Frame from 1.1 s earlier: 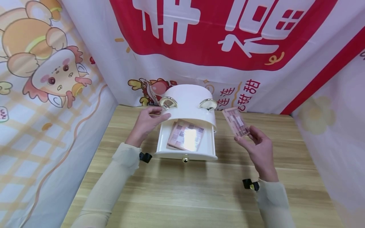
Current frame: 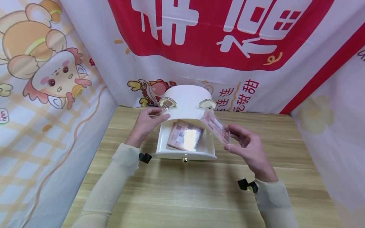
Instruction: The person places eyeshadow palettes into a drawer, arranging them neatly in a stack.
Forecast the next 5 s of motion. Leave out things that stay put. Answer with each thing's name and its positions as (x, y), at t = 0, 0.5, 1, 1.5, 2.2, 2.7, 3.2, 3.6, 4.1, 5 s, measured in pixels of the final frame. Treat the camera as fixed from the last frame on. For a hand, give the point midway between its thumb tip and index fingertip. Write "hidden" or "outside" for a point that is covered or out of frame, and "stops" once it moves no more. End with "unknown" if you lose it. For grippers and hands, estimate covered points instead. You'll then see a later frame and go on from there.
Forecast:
pink eyeshadow palette: (216, 127) (204, 132) (195, 136) (189, 136) (186, 134) stops
right hand: (224, 135) (214, 139) (206, 140) (198, 139) (194, 138) (197, 136) (205, 138) (202, 151) (194, 163) (185, 162)

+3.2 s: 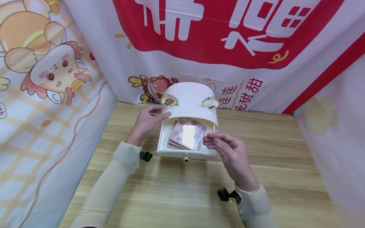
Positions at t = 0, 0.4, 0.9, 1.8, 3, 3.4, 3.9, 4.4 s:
pink eyeshadow palette: (188, 134) (188, 134) (188, 134) (188, 134) (189, 128) (188, 125) hidden hidden
white drawer with gold knob: (187, 142) (187, 142) (187, 142) (188, 142) (188, 136) (189, 132) (189, 128) (189, 125)
right hand: (208, 138) (204, 151) (196, 163) (186, 162) (185, 151) (185, 145) (184, 135) (185, 129)

